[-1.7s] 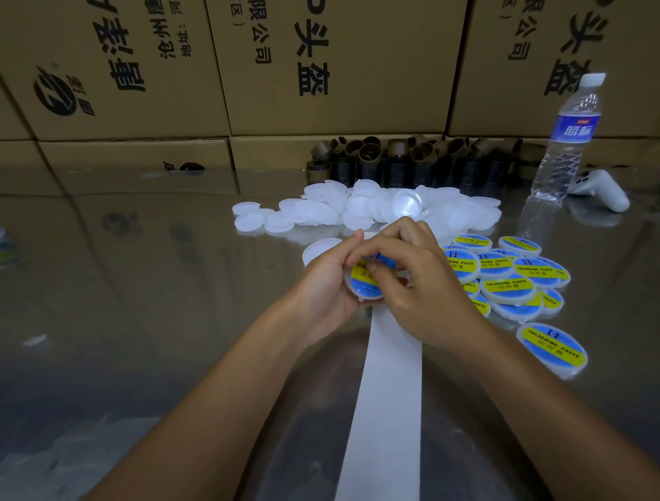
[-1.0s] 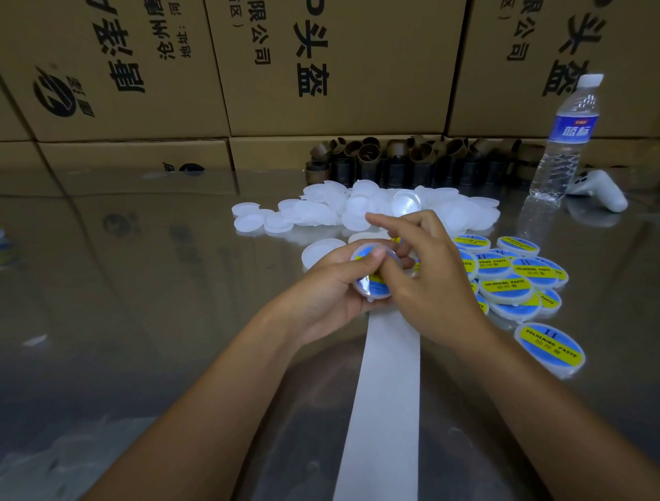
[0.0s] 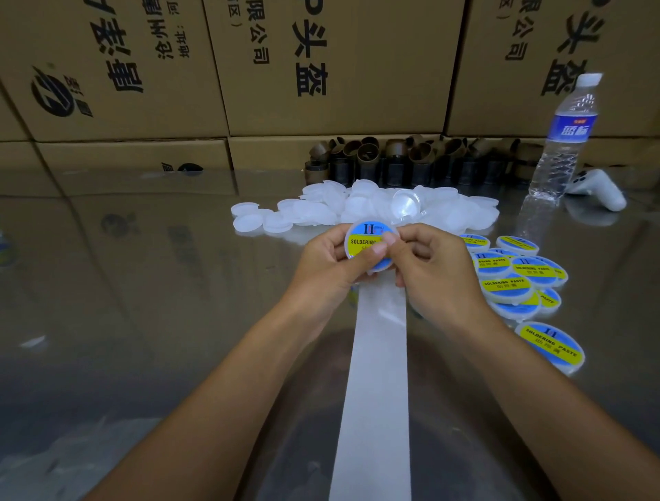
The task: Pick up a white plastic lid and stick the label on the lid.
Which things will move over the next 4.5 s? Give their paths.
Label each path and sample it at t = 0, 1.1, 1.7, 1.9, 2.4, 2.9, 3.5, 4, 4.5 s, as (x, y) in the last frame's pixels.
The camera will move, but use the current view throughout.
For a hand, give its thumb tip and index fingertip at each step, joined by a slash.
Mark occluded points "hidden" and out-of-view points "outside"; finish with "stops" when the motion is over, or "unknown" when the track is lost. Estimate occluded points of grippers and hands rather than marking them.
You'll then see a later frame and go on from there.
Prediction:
white plastic lid: (371, 245) (470, 219) (508, 243) hidden hidden hidden hidden hidden hidden
white plastic lid: (312, 256) (312, 256) (320, 256) (325, 259) (352, 224) (363, 259) (360, 255) (349, 242) (338, 266)
label roll with trailing backing strip: (377, 372) (377, 372) (377, 372) (377, 372) (377, 372) (385, 328) (385, 329) (386, 329) (376, 333)
left hand: (384, 247)/(384, 233) (303, 224)/(311, 216) (320, 268)/(323, 261) (319, 272)/(329, 279) (329, 213)/(343, 224) (358, 215)/(367, 237) (361, 212)/(370, 224) (343, 211)/(362, 211) (341, 244)/(351, 238)
right hand: (383, 229)/(379, 240) (479, 216)/(480, 197) (498, 246)/(510, 234) (502, 236)/(507, 214) (418, 229)/(411, 205) (396, 223)/(393, 209) (372, 239)/(379, 228) (403, 221)/(414, 234) (399, 252)/(416, 226)

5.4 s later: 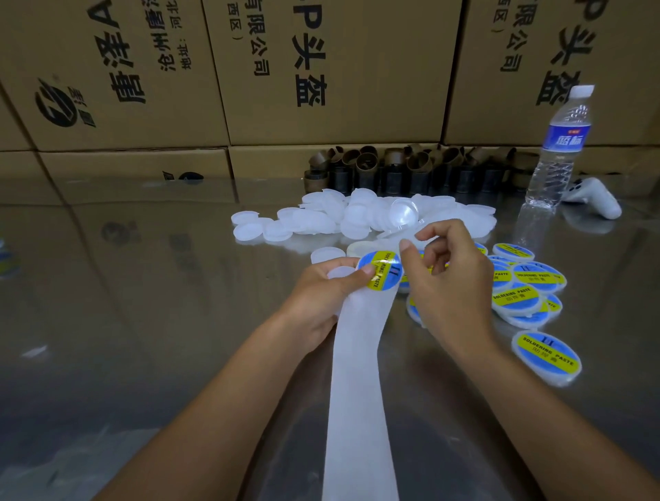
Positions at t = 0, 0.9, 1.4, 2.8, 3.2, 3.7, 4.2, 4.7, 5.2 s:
white plastic lid: (340, 274) (343, 297) (334, 296) (357, 261) (366, 275) (363, 277) (364, 277) (373, 277) (383, 274)
label roll with trailing backing strip: (358, 341) (360, 342) (354, 343) (396, 364) stops
round blue and yellow label: (381, 271) (380, 273) (364, 285) (396, 242) (370, 270) (365, 277) (366, 277) (375, 270) (384, 269)
left hand: (373, 267)/(377, 270) (369, 259)/(383, 262) (359, 259)/(374, 260) (342, 231)/(373, 238) (358, 236)/(399, 244) (356, 237)/(399, 255) (353, 233)/(402, 253) (368, 283)/(400, 263) (391, 300)/(416, 258)
right hand: (404, 241)/(417, 241) (392, 255)/(387, 249) (377, 280)/(365, 277) (408, 237)/(391, 221) (376, 258)/(352, 253) (371, 268)/(345, 266) (371, 268)/(348, 258) (380, 264)/(355, 249) (375, 254)/(383, 193)

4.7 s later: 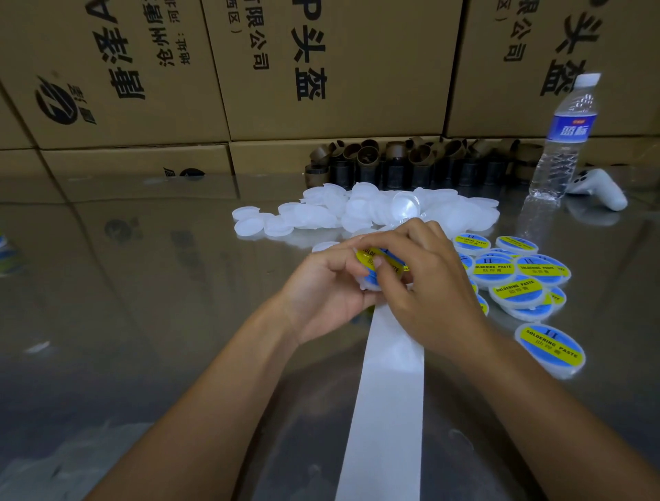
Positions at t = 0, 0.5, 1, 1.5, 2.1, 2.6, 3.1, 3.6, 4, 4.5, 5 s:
white plastic lid: (373, 271) (384, 267) (380, 274) (367, 251) (367, 246) (377, 238) (379, 232) (474, 245) (506, 246) hidden hidden
label roll with trailing backing strip: (393, 362) (393, 362) (393, 362) (393, 362) (393, 362) (393, 362) (393, 362) (393, 362) (354, 327) (350, 305) (357, 255)
round blue and yellow label: (376, 263) (385, 262) (380, 274) (367, 251) (367, 246) (377, 238) (379, 232) (474, 244) (506, 246) hidden hidden
left hand: (369, 277)/(401, 256) (392, 293)/(418, 251) (391, 274)/(409, 257) (369, 225)/(392, 223) (370, 228)/(382, 237) (391, 256)/(392, 239) (372, 240)/(383, 237) (345, 259)/(327, 244) (333, 261)/(335, 241) (343, 222)/(343, 194) (385, 245)/(385, 202)
right hand: (381, 257)/(356, 242) (376, 247)/(383, 185) (390, 247)/(397, 199) (380, 233)/(382, 240) (371, 244)/(381, 234) (394, 226)/(395, 235) (390, 229)/(396, 224) (483, 237)/(484, 236) (490, 244)/(499, 253) (408, 207)/(373, 275) (432, 221)/(441, 269)

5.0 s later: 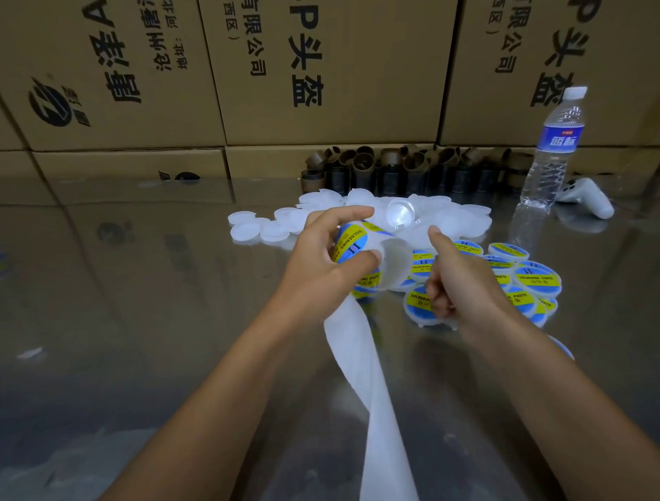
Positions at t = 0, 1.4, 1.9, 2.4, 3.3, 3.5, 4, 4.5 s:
label roll with trailing backing strip: (361, 269) (363, 287) (353, 316) hidden hidden hidden (364, 306) (370, 302)
left hand: (382, 253)/(382, 210) (339, 245)/(349, 253) (348, 241)/(352, 259) unknown
right hand: (427, 228)/(436, 276) (390, 270)/(364, 262) (335, 334)/(335, 343) unknown

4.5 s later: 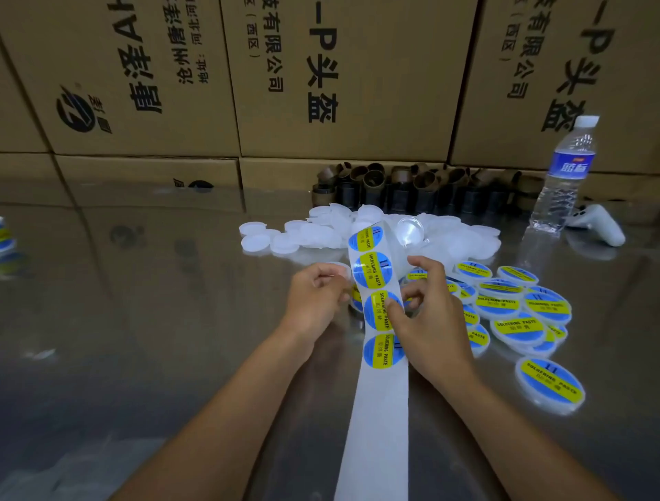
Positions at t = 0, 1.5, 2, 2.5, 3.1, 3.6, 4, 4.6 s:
white plastic lid: (338, 270) (324, 254) (321, 274) (354, 309) (346, 313) (340, 316) (340, 319) (327, 285)
label roll with trailing backing strip: (383, 325) (383, 331) (385, 334) (400, 332) (380, 336) (379, 342) (377, 347) (368, 345)
round blue and yellow label: (384, 351) (383, 357) (385, 345) (393, 322) (370, 298) (370, 301) (371, 302) (405, 299)
left hand: (341, 279)/(348, 276) (315, 250)/(335, 240) (313, 252)/(332, 240) (366, 281)/(383, 280) (366, 270)/(371, 282) (364, 271)/(378, 271) (364, 272)/(373, 277) (356, 270)/(356, 278)
right hand: (385, 298)/(403, 257) (396, 300)/(406, 262) (390, 282)/(400, 253) (409, 260)/(429, 244) (371, 285)/(390, 259) (371, 292)/(372, 270) (374, 290)/(374, 274) (412, 252)/(392, 281)

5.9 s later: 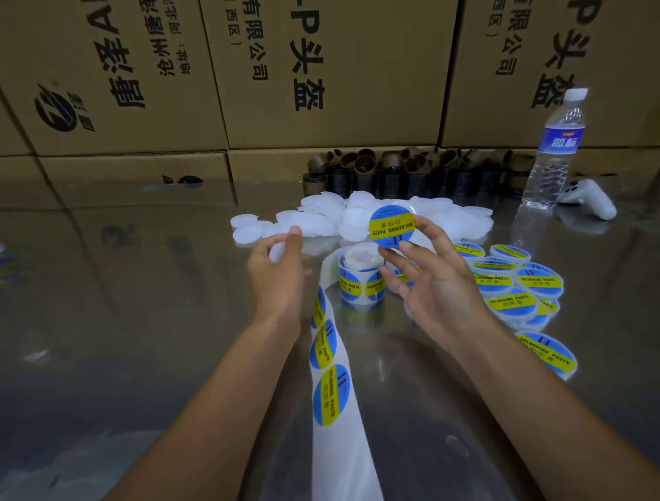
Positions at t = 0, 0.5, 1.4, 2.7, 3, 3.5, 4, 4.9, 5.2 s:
white plastic lid: (277, 252) (347, 272) (354, 275) (356, 274) (361, 276) (355, 260) (354, 258) (424, 233) (460, 261)
round blue and yellow label: (392, 225) (376, 249) (360, 276) (356, 275) (361, 276) (355, 260) (354, 258) (424, 233) (460, 261)
left hand: (294, 227)/(298, 241) (342, 247)/(365, 241) (341, 237)/(383, 246) (330, 234)/(390, 247) (339, 232)/(394, 257) (352, 229)/(374, 235) (368, 245)/(369, 228) (349, 247)/(351, 228) (332, 246)/(335, 233)
right hand: (393, 244)/(401, 219) (384, 252)/(377, 224) (369, 267)/(339, 260) (373, 272)/(340, 248) (365, 264)/(357, 214) (374, 244)/(372, 245) (363, 254)/(363, 246) (430, 241)/(437, 227) (463, 257)/(480, 243)

